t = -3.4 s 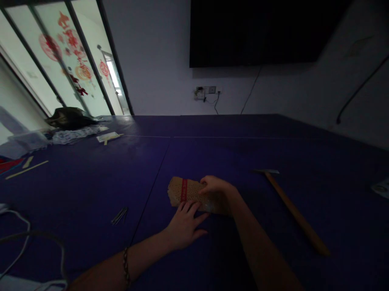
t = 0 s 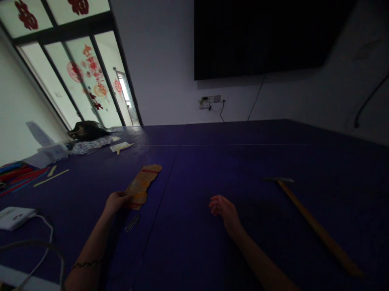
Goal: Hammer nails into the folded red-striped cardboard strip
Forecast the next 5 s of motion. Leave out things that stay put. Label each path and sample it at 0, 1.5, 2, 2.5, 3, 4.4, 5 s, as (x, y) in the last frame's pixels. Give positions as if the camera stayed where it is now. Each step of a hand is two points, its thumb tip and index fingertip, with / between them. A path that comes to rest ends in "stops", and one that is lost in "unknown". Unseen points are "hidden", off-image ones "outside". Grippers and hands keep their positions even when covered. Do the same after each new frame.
wooden-handled hammer: (311, 220) (311, 219) (309, 217) (263, 183) (190, 202) (158, 193) (157, 194)
left hand: (132, 196)/(130, 199) (206, 225)/(213, 224) (208, 228)/(216, 227) (206, 222)/(213, 221) (191, 199)/(192, 192) (163, 193)/(159, 191) (162, 194)/(159, 192)
right hand: (218, 195)/(213, 200) (281, 194)/(285, 188) (296, 206)/(297, 207) (255, 180)/(254, 180) (184, 188)/(189, 190) (211, 199)/(207, 207) (211, 200)/(207, 208)

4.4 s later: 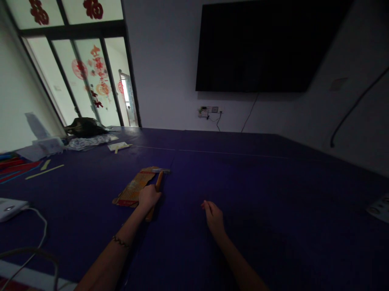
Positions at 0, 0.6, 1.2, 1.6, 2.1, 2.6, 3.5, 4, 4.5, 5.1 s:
left hand: (159, 194)/(156, 192) (158, 195)/(155, 193) (155, 194)/(154, 193) (154, 194)/(155, 193) (165, 193)/(165, 185) (217, 261)/(224, 241) (212, 251)/(218, 237) (210, 252)/(215, 233) stops
right hand: (206, 202)/(201, 210) (205, 202)/(201, 210) (205, 202)/(201, 211) (204, 202)/(201, 211) (202, 203)/(200, 208) (217, 272)/(203, 251) (218, 262)/(205, 241) (215, 258)/(205, 239) (214, 263)/(204, 237) (215, 263)/(204, 238)

